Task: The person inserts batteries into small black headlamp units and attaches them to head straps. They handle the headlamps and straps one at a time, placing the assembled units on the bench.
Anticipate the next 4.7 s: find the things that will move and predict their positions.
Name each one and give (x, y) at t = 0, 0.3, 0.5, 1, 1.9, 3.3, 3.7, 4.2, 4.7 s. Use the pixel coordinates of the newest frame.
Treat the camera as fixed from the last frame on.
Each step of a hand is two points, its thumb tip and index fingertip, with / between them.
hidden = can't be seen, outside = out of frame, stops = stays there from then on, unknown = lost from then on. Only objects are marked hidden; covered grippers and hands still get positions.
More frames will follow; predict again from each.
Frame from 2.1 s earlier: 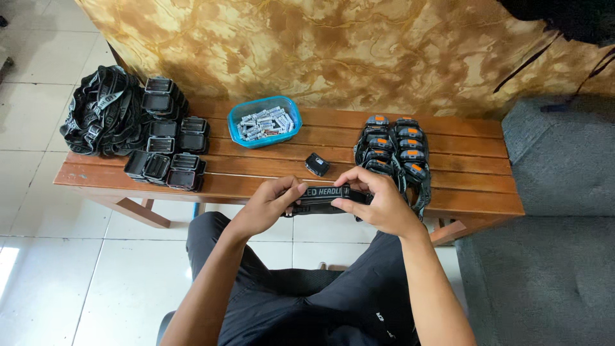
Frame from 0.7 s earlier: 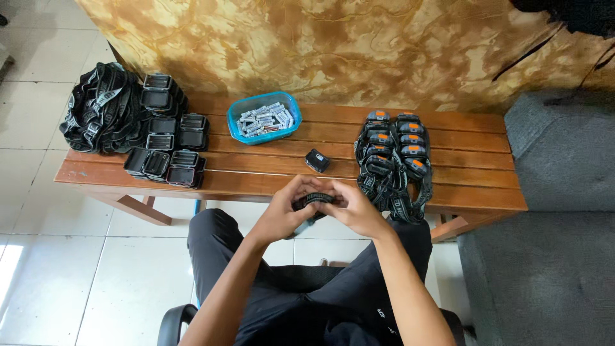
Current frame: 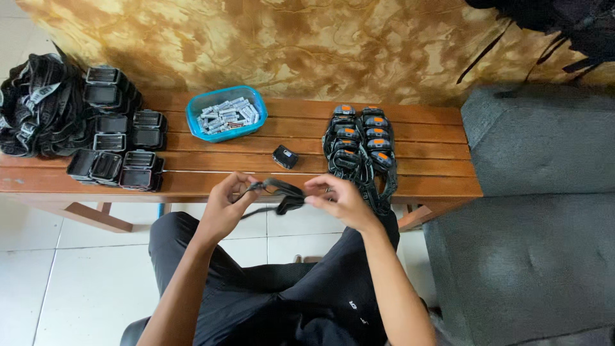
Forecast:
black head strap with grey lettering: (283, 194) (286, 194) (283, 190) (284, 181) (297, 182) (285, 167) (282, 164) (269, 164) (267, 161)
black headlamp with orange button: (284, 157) (284, 157) (284, 157) (284, 157) (284, 161) (255, 165) (257, 165) (262, 172) (268, 163)
left hand: (258, 194)/(259, 182) (291, 196)/(292, 184) (269, 186)/(272, 171) (263, 171)/(268, 160) (287, 163)/(276, 156) (261, 162)/(261, 158) (259, 160)/(262, 158) (255, 159)/(268, 165) (263, 157)/(265, 161)
right hand: (307, 201)/(305, 183) (285, 205)/(282, 168) (283, 192)/(279, 176) (295, 178)/(297, 165) (292, 176)/(297, 168) (278, 165)/(284, 164) (277, 160)/(281, 155) (273, 177)/(275, 170) (281, 178)/(281, 172)

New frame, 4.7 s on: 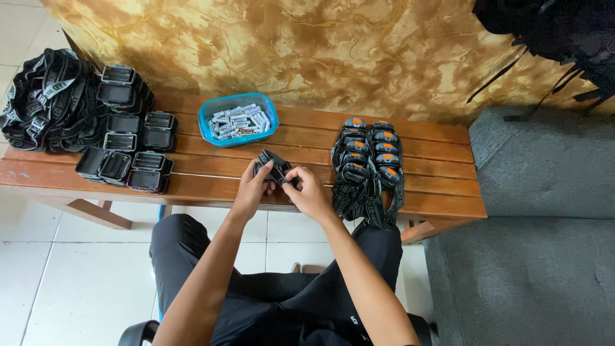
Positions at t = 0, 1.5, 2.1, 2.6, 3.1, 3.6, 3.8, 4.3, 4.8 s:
black head strap with grey lettering: (275, 168) (278, 183) (288, 188) (297, 191) (306, 189) (314, 198) (316, 196) (312, 196) (304, 214)
black headlamp with orange button: (277, 171) (282, 171) (276, 176) (279, 184) (273, 181) (277, 184) (275, 186) (273, 197) (289, 181)
left hand: (270, 164)/(272, 168) (274, 152)/(276, 156) (279, 160)/(283, 160) (276, 175)/(283, 171) (266, 172)/(275, 166) (270, 179)/(272, 169) (276, 181)/(270, 161) (265, 181)/(279, 178) (276, 172)/(283, 163)
right hand: (287, 186)/(288, 180) (288, 175)/(294, 169) (302, 168)/(294, 160) (305, 183)/(298, 176) (324, 174)/(322, 166) (322, 181)/(315, 172) (312, 184)/(308, 174) (316, 183)/(315, 176) (297, 190)/(298, 187)

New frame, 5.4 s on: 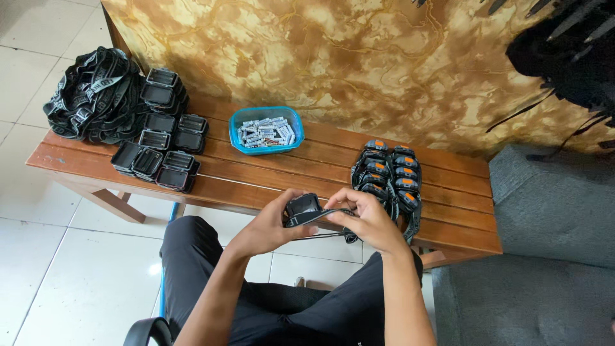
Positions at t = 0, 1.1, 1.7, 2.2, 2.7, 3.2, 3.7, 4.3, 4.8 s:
black head strap with grey lettering: (319, 219) (317, 225) (322, 237) (322, 257) (332, 251) (334, 249) (335, 249) (333, 250) (328, 247)
black headlamp with orange button: (302, 209) (303, 201) (309, 215) (313, 214) (317, 228) (315, 231) (315, 230) (316, 236) (311, 221)
left hand: (315, 232)/(312, 198) (307, 203)/(313, 187) (322, 225)/(322, 201) (307, 208)/(317, 201) (330, 233)/(332, 214) (329, 241)/(329, 214) (328, 245)/(328, 216) (326, 227)/(322, 240) (317, 220)/(315, 206)
right hand: (326, 214)/(323, 205) (330, 206)/(325, 213) (339, 224)/(335, 240) (317, 275)/(321, 277) (337, 234)/(338, 234) (341, 234)/(338, 242) (342, 234)/(339, 240) (345, 225)/(347, 222) (342, 225)/(334, 229)

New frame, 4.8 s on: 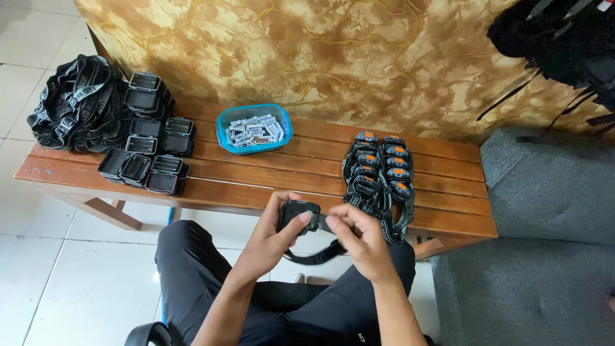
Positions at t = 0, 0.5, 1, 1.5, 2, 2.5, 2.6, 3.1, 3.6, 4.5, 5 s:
black head strap with grey lettering: (319, 240) (311, 247) (298, 240) (303, 246) (301, 248) (298, 247) (298, 248) (298, 246) (298, 239) (289, 236) (323, 203)
black headlamp with orange button: (300, 215) (314, 224) (328, 228) (331, 231) (326, 231) (321, 240) (321, 240) (319, 239) (344, 218) (341, 232) (344, 165)
left hand: (306, 214)/(304, 200) (305, 211)/(308, 197) (294, 213)/(301, 223) (303, 226)/(308, 230) (307, 238)/(302, 243) (297, 227)/(295, 234) (297, 229)/(296, 234) (294, 228)/(292, 224) (268, 248)/(272, 252) (259, 233)/(258, 227) (314, 239)/(311, 235)
right hand: (331, 217)/(324, 222) (318, 223)/(309, 207) (321, 227)/(314, 213) (322, 230)/(312, 212) (316, 235)/(309, 222) (312, 235)/(304, 232) (312, 234)/(304, 232) (309, 231)/(302, 236) (333, 225)/(344, 210) (326, 248)/(325, 225) (343, 173)/(338, 155)

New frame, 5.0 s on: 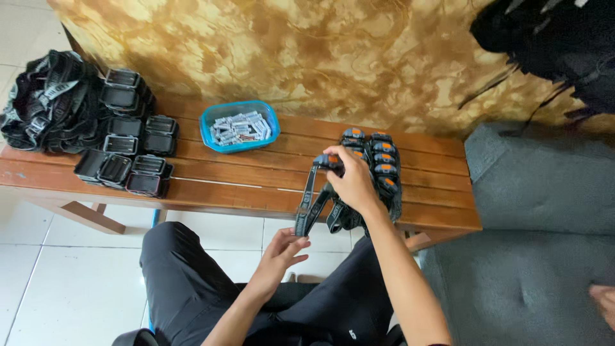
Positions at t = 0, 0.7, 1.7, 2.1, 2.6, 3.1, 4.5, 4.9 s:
black head strap with grey lettering: (310, 202) (311, 165) (311, 153) stops
black headlamp with orange button: (331, 163) (329, 136) stops
black headlamp with open battery cover: (146, 175) (146, 175) (146, 175) (146, 175) (146, 175) (145, 175) (291, 175) (281, 172)
left hand: (303, 239)/(299, 234) (257, 238)/(267, 235) (232, 176)/(231, 172) (238, 181)/(231, 166) (151, 177)/(125, 165) (161, 183)/(143, 175) (273, 183)/(260, 165) (269, 173)/(275, 170)
right hand: (330, 171)/(325, 154) (330, 144)/(329, 122) (290, 190)/(295, 176) (278, 195)/(283, 177) (278, 195)/(284, 178) (277, 196)/(283, 180) (301, 178)/(305, 162) (285, 184)/(292, 179)

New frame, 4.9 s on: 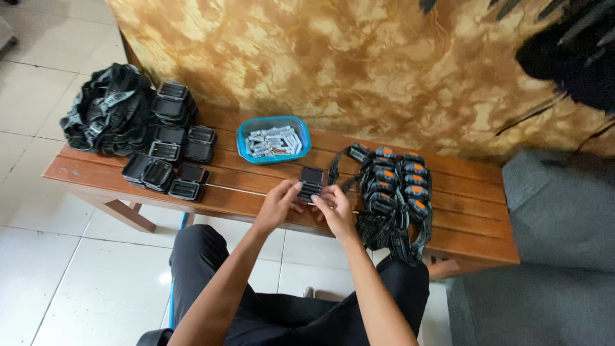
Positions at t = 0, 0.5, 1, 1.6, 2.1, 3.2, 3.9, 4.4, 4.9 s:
black headlamp with open battery cover: (310, 185) (310, 184) (305, 187) (301, 187) (285, 185) (282, 183) (283, 181) (288, 179) (299, 182)
small silver battery: hidden hidden hidden hidden hidden hidden (280, 133) (326, 184) (328, 187)
left hand: (299, 185)/(305, 183) (300, 187)/(306, 180) (300, 192)/(305, 193) (300, 184)/(301, 190) (278, 175)/(280, 181) (275, 175)/(279, 180) (274, 174)/(277, 179) (284, 171)/(286, 176) (301, 183)/(295, 177)
right hand: (313, 197)/(320, 193) (319, 194)/(319, 187) (327, 192)/(326, 189) (334, 196)/(341, 182) (328, 185)/(329, 176) (269, 138)/(264, 130) (279, 135)/(275, 128) (325, 183)/(323, 173) (332, 185)/(335, 182)

